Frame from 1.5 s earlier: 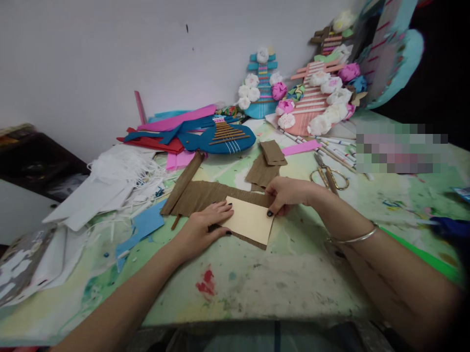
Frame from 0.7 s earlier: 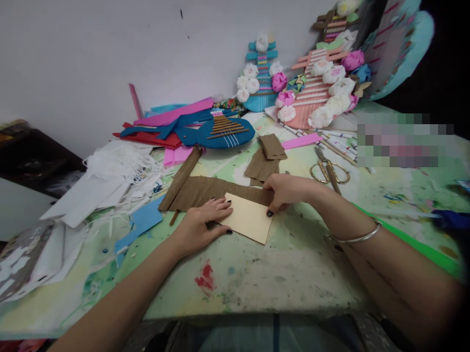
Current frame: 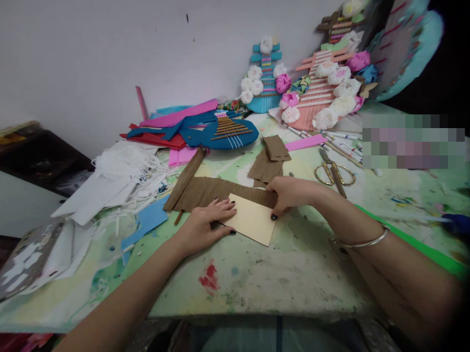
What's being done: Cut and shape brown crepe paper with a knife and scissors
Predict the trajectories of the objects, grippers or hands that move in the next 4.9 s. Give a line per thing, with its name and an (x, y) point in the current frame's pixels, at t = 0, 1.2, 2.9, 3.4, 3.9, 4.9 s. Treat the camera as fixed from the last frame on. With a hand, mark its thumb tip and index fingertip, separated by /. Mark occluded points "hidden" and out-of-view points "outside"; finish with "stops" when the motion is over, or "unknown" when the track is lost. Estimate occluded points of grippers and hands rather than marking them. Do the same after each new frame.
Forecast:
cream rectangular card: (252, 219) (268, 267) (276, 264) stops
long brown crepe paper sheet: (213, 192) (249, 210) (242, 210) stops
left hand: (234, 230)/(240, 211) (237, 243)/(252, 233) (279, 262)/(265, 233) (290, 274)/(266, 233) (299, 289)/(270, 236) (287, 283)/(271, 238)
right hand: (273, 219)/(274, 206) (285, 272)/(295, 265) (323, 277)/(319, 255) unknown

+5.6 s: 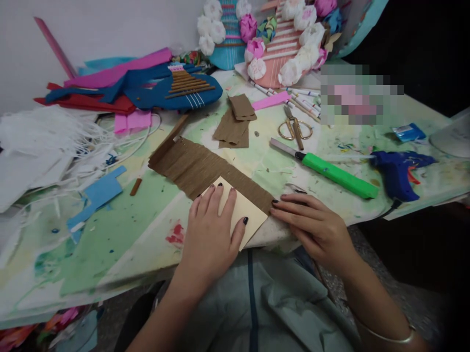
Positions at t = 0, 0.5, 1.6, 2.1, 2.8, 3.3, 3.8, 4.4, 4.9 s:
green utility knife: (325, 169) (325, 169) (320, 164) (347, 174) (317, 182) (314, 181) (307, 178) (210, 154) (197, 167)
left hand: (240, 217)/(235, 191) (244, 220)/(234, 192) (248, 218)/(235, 192) (251, 221)/(235, 191) stops
right hand: (291, 221)/(269, 212) (291, 222)/(270, 214) (321, 178)/(328, 161) (340, 153)/(341, 171) (324, 185)/(319, 151) (325, 190)/(319, 149) (326, 194)/(319, 157) (208, 173)/(211, 162) (197, 186)/(196, 174)

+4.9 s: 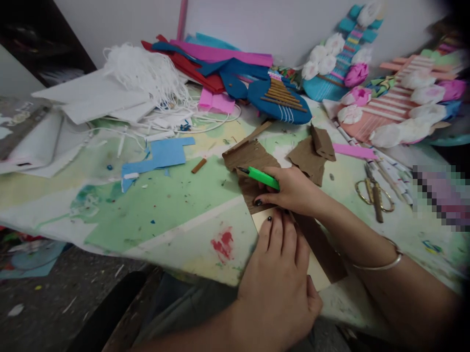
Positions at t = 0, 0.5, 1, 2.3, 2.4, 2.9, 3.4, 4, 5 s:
cream rectangular card: (308, 264) (309, 264) (309, 256) (297, 257) (297, 259) (297, 258) (298, 256) (300, 258) (300, 260)
green utility knife: (271, 182) (270, 182) (326, 171) (376, 211) (372, 214) (373, 219) (378, 235) (372, 243) (370, 249)
left hand: (314, 278)/(300, 225) (314, 277)/(301, 224) (312, 268)/(302, 232) (312, 279)/(295, 219) (314, 279)/(295, 219) (312, 274)/(295, 218) (314, 278)/(297, 219) stops
right hand: (257, 199)/(260, 186) (256, 199)/(259, 187) (321, 168)/(319, 146) (351, 205)/(341, 183) (348, 206)/(340, 189) (340, 207)/(330, 190) (324, 217)/(324, 202) (316, 220)/(314, 209) (319, 223)/(316, 214)

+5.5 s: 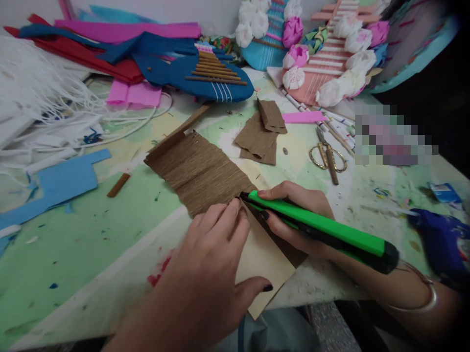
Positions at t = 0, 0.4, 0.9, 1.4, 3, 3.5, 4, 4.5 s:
green utility knife: (317, 227) (318, 228) (318, 228) (315, 226) (328, 231) (320, 233) (318, 233) (325, 245)
left hand: (265, 275)/(251, 216) (243, 276)/(249, 212) (238, 279)/(249, 222) (236, 279)/(246, 225) (265, 274)/(248, 219) (265, 273)/(251, 218) (265, 271)/(251, 220) (265, 275)/(250, 220)

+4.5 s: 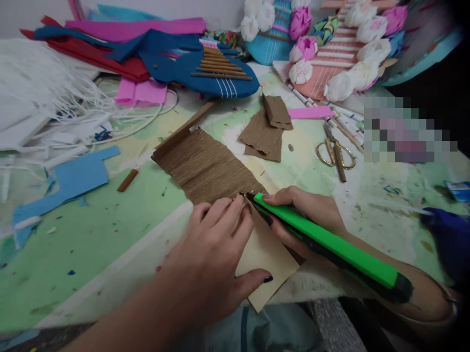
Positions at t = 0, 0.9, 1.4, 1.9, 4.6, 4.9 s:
cream rectangular card: (256, 250) (253, 251) (252, 249) (252, 249) (252, 251) (245, 258)
green utility knife: (330, 242) (345, 265) (360, 285) (375, 307) hidden (347, 256)
left hand: (268, 270)/(254, 216) (267, 270)/(254, 215) (266, 269)/(253, 214) (268, 269)/(253, 215) (266, 269)/(255, 214) (248, 271)/(251, 219)

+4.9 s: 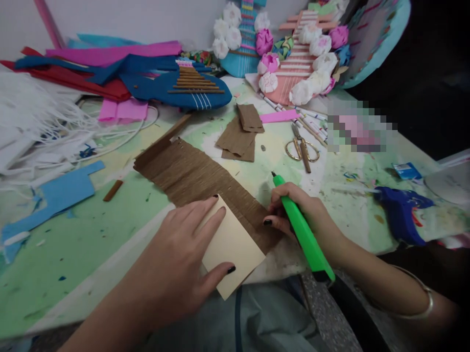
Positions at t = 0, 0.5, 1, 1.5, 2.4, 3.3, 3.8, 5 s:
green utility knife: (303, 230) (291, 240) (289, 240) (290, 225) (269, 221) (275, 223) (270, 225) (258, 213)
left hand: (226, 255)/(226, 210) (266, 303)/(261, 242) (246, 270)/(259, 245) (259, 291)/(251, 231) (233, 260)/(251, 234) (234, 258)/(249, 230) (233, 257)/(248, 230) (230, 254)/(244, 228)
right hand: (267, 217)/(274, 208) (273, 224)/(268, 219) (274, 223)/(265, 223) (262, 212)/(266, 202) (257, 215)/(253, 209) (259, 215)/(257, 209) (255, 216)/(253, 213) (247, 204)/(243, 197)

